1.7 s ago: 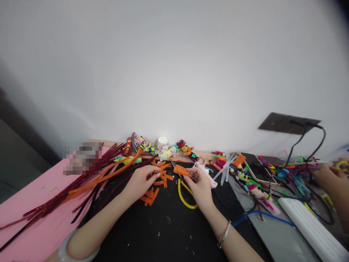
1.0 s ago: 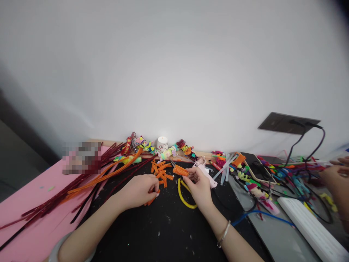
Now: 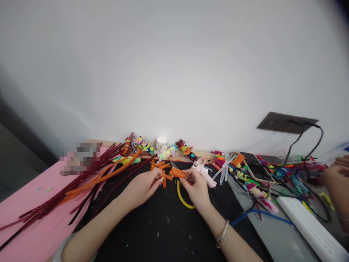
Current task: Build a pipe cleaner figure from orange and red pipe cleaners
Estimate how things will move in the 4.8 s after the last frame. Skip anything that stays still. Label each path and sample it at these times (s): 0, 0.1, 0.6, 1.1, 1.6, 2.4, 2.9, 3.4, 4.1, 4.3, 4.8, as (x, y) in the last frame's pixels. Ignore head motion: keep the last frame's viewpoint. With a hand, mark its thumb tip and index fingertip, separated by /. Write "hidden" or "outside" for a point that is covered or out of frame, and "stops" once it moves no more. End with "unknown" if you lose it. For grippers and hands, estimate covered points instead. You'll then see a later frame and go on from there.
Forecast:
flat bundle of orange pipe cleaner pieces: (178, 173) (178, 173) (177, 175) (174, 176) (174, 178) (172, 180) stops
left hand: (161, 179)/(161, 182) (161, 179)/(161, 181) (161, 175)/(160, 176) (164, 173)/(160, 174) (168, 177)/(163, 179) (168, 177)/(163, 183) (167, 177)/(162, 182) (165, 176)/(162, 172) (170, 181)/(168, 179) stops
right hand: (181, 178)/(182, 174) (181, 178)/(182, 174) (180, 178)/(181, 175) (179, 180)/(179, 177) (177, 183)/(176, 179) (176, 184)/(174, 181) (175, 185)/(174, 181) (175, 186)/(174, 181) (173, 186)/(173, 181) (174, 186)/(173, 180) (177, 181)/(175, 180)

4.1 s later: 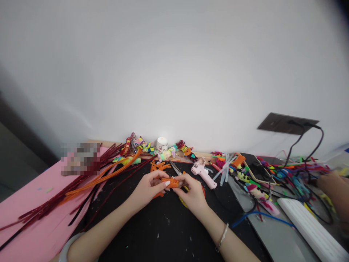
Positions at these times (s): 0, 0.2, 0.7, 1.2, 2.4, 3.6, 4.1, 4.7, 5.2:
flat bundle of orange pipe cleaner pieces: (172, 183) (170, 182) (171, 183) (171, 182) (171, 182) (171, 184) (172, 179) (179, 172) (178, 172)
left hand: (171, 182)/(169, 179) (171, 183)/(168, 180) (171, 184)/(170, 180) (170, 182)/(168, 179) (171, 184)/(169, 181) (170, 186)/(168, 184) (171, 184)/(171, 173) (158, 172)/(154, 180) (154, 193)/(156, 193)
right hand: (174, 187)/(173, 181) (174, 187)/(173, 180) (177, 182)/(175, 181) (176, 185)/(175, 178) (176, 186)/(175, 180) (177, 187)/(174, 182) (175, 186)/(175, 175) (180, 178)/(181, 171) (180, 178)/(181, 171)

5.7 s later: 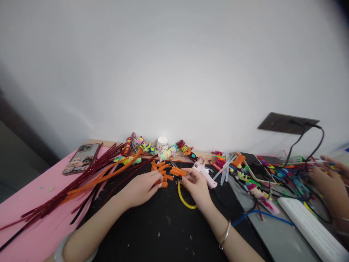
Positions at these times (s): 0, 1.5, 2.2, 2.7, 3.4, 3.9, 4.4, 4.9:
flat bundle of orange pipe cleaner pieces: (178, 172) (177, 173) (159, 164) (158, 162) (162, 166) stops
pale pink hot glue gun: (204, 172) (204, 172) (198, 169) (201, 169) (185, 175) (181, 181) (181, 179) (184, 176)
left hand: (160, 183)/(161, 187) (156, 167)/(156, 176) (159, 169)/(156, 162) (158, 167)/(155, 158) (162, 172)/(159, 165) stops
right hand: (180, 177)/(181, 171) (180, 180)/(180, 171) (195, 172)/(195, 161) (203, 176)/(209, 169) (184, 182)/(182, 177) (180, 188)/(183, 190) (181, 187)/(184, 189) (183, 183)/(184, 184)

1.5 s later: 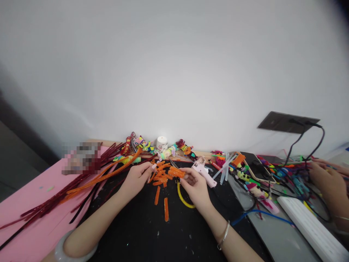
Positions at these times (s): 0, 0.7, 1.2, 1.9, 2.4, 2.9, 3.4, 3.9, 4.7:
flat bundle of orange pipe cleaner pieces: (177, 172) (158, 163) (157, 161) (161, 165) (163, 166) (162, 166) stops
pale pink hot glue gun: (203, 172) (198, 168) (200, 168) (184, 175) (180, 180) (181, 179) (184, 175) (185, 171) hidden
left hand: (156, 166)/(155, 176) (159, 168)/(156, 161) (158, 166)/(154, 158) (161, 171)/(158, 164) (161, 173)/(159, 166) (160, 172)/(159, 165) stops
right hand: (180, 179)/(179, 171) (195, 171)/(194, 160) (203, 175)/(208, 168) (183, 181)/(181, 177) (179, 187)/(182, 189) (180, 186)/(184, 188) (182, 182)/(183, 183) (185, 178)/(184, 180) unknown

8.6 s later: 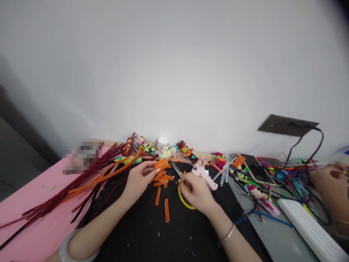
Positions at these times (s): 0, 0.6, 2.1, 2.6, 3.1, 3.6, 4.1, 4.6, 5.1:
flat bundle of orange pipe cleaner pieces: (161, 164) (162, 166) (171, 177) (172, 178) stops
short orange pipe cleaner piece: (167, 210) (177, 193) hidden hidden hidden hidden hidden hidden hidden
left hand: (160, 170)/(157, 164) (161, 171)/(159, 166) (166, 182)/(170, 177) (167, 184)/(170, 179) (169, 185)/(169, 178) (171, 190)/(172, 178) stops
right hand: (183, 184)/(181, 183) (171, 192)/(175, 195) (178, 178)/(182, 181) (179, 178)/(183, 182) (180, 176)/(179, 172) (177, 178)/(180, 176) (182, 176)/(185, 186) (182, 178)/(185, 187) (182, 178)/(181, 180)

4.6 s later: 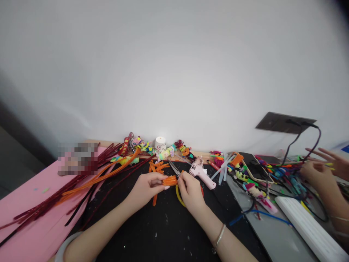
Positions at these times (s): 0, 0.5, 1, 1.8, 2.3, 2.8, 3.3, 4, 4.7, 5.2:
flat bundle of orange pipe cleaner pieces: (170, 180) (171, 180) (171, 180) (170, 182) (170, 180) (173, 174) (179, 169) (178, 171) (174, 173) (176, 179)
left hand: (168, 188)/(168, 179) (169, 188)/(169, 179) (170, 185)/(170, 179) (167, 186)/(168, 183) (166, 182)/(168, 177) (161, 177)/(166, 172) (155, 177)/(159, 182) (161, 189)/(163, 183) (162, 182)/(158, 187) (161, 177)/(165, 177)
right hand: (180, 177)/(182, 187) (179, 178)/(179, 180) (173, 184)/(171, 177) (174, 186)/(170, 178) (174, 183)/(171, 174) (180, 176)/(177, 169) (185, 172)/(183, 166) (184, 172)/(182, 167) (180, 175)/(180, 170) (183, 171)/(184, 177)

